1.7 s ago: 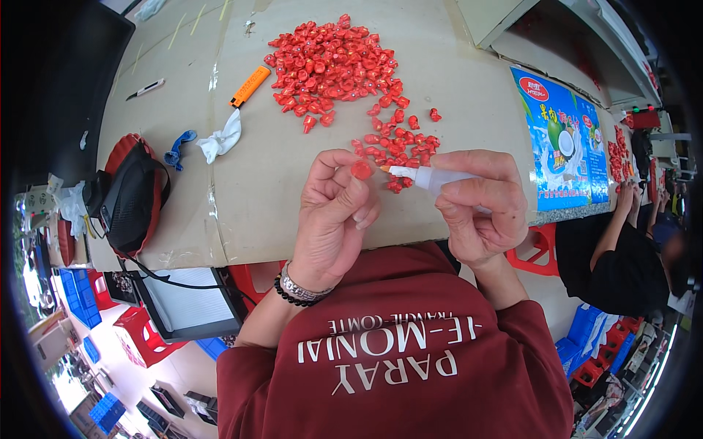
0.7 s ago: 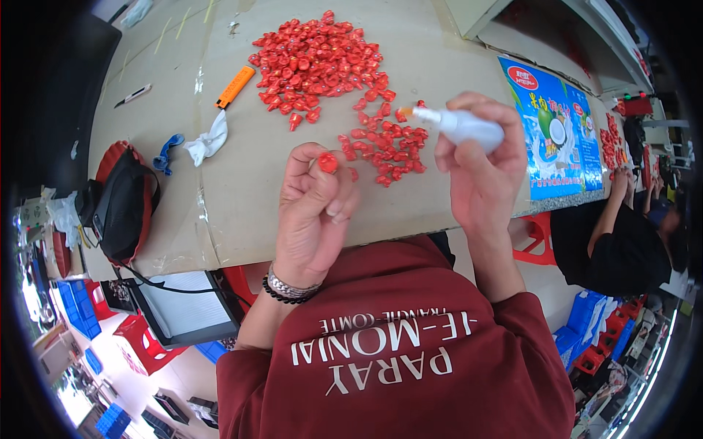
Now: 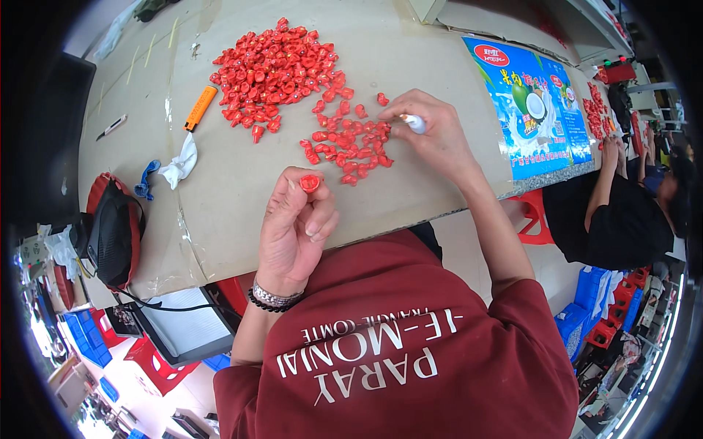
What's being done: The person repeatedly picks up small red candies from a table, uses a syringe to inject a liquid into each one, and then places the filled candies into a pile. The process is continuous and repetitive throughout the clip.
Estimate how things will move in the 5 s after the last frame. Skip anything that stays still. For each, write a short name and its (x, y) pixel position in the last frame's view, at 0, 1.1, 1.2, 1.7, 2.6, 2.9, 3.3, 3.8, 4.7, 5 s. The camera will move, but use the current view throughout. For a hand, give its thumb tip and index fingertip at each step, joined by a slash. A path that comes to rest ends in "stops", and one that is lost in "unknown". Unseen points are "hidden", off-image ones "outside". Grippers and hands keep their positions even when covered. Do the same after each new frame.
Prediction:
white needle-tip squeeze bottle: (416, 124) (420, 156) (418, 158) (405, 172) (407, 175) (407, 176) (407, 164) (410, 171) (410, 189) (411, 189)
red candy-like cone piece: (310, 183) (331, 171) (331, 171) (326, 177) (343, 185) (345, 186) (340, 174) (349, 174) (355, 182) (356, 182)
red candy-like round piece: (384, 128) (358, 159) (356, 160) (339, 170) (349, 177) (352, 177) (351, 170) (359, 175) (363, 183) (363, 183)
left hand: (290, 183)/(312, 178) (337, 177)/(328, 158) (338, 177)/(329, 158) (341, 184)/(328, 169) (352, 191)/(342, 181) (354, 190)/(344, 180) (351, 184)/(339, 164) (347, 184)/(348, 175) (350, 189)/(354, 187) (351, 189)/(355, 187)
right hand: (399, 126)/(395, 117) (373, 163)/(376, 154) (370, 164)/(375, 155) (352, 178)/(362, 167) (360, 187)/(369, 177) (360, 187)/(370, 179) (358, 176)/(367, 165) (363, 184)/(370, 170) (363, 197)/(374, 181) (364, 195)/(374, 181)

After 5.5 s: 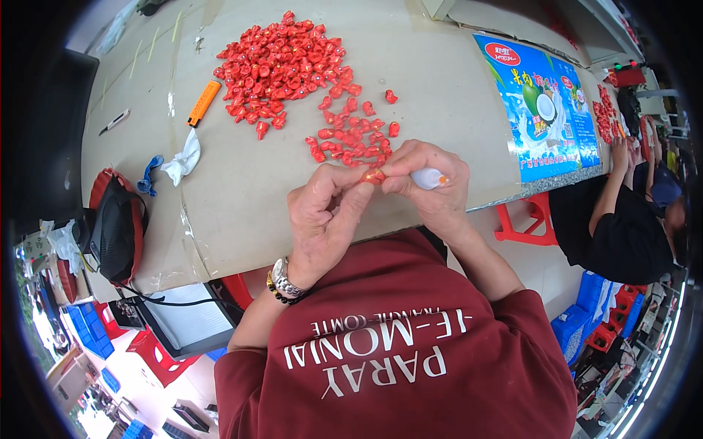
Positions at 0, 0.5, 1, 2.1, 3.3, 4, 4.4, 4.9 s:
white needle-tip squeeze bottle: (428, 179) (534, 112) (538, 118) (517, 126) (429, 136) (439, 152) (460, 162) (453, 176)
red candy-like cone piece: (370, 176) (499, 108) (499, 106) hidden (501, 107) stops
red candy-like round piece: (379, 177) (506, 107) (507, 111) hidden (507, 111) stops
small pile of red pieces: (351, 138) (370, 144) (408, 118) (417, 96) stops
red candy-like cone piece: hidden hidden hidden hidden (325, 116) (353, 152) (359, 161) (359, 163)
left hand: (372, 191)/(363, 169) (384, 192)/(365, 116) (430, 152)/(420, 100) (375, 117)/(360, 112) (335, 121)/(337, 100) (334, 154)/(355, 150) (341, 161)/(361, 158) (337, 164)/(357, 160)
right hand: (384, 180)/(393, 170) (512, 105)/(513, 107) (518, 108)/(518, 102) (489, 112)/(489, 105) (411, 150)/(421, 109) (433, 167)/(454, 136) (460, 169)/(472, 146) (447, 187)/(462, 167)

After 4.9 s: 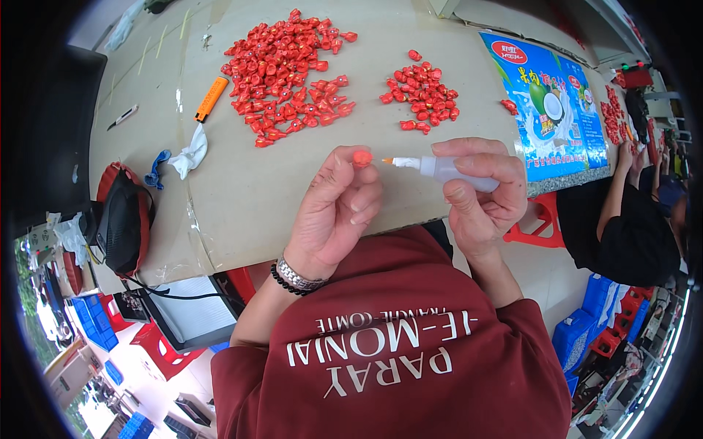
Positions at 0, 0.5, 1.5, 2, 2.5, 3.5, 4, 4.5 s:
white needle-tip squeeze bottle: (455, 171) (438, 179) (438, 180) (443, 178) (441, 174) (437, 180) (446, 179) (436, 175)
left hand: (340, 159)/(360, 155) (345, 160)/(369, 165) (345, 166)/(362, 163) (345, 164)/(363, 158) (345, 163)/(352, 145) (352, 169)/(342, 150) (349, 171)/(339, 152) (343, 166)/(340, 150)
right hand: (449, 183)/(464, 162) (426, 194)/(444, 176) (426, 194)/(446, 180) (433, 194)/(454, 179) (431, 187)/(451, 173) (426, 194)/(447, 182) (435, 195)/(463, 177) (425, 187)/(448, 167)

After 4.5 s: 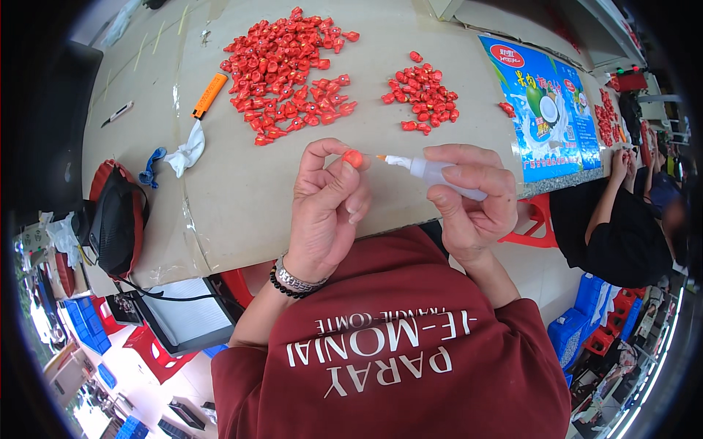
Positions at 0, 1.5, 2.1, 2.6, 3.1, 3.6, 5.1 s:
white needle-tip squeeze bottle: (442, 175) (433, 133) (446, 140) (448, 145) (452, 157) (446, 162) (426, 177)
red candy-like cone piece: (354, 159) (337, 155) (362, 166) (365, 166) (364, 164) (372, 169) (366, 168)
red candy-like round piece: hidden hidden (410, 133) (410, 147) (397, 153) (394, 163) (378, 169)
left hand: (347, 165)/(343, 149) (320, 156)/(342, 151) (342, 161)/(359, 165) (344, 162)/(363, 165) (343, 162)/(363, 165) (352, 164)/(365, 172) (362, 178)/(354, 164)
right hand: (430, 187)/(454, 167) (425, 128)/(424, 116) (416, 137)/(410, 117) (410, 146)/(418, 137) (407, 156)/(411, 142) (401, 161)/(399, 151) (380, 177)/(387, 155)

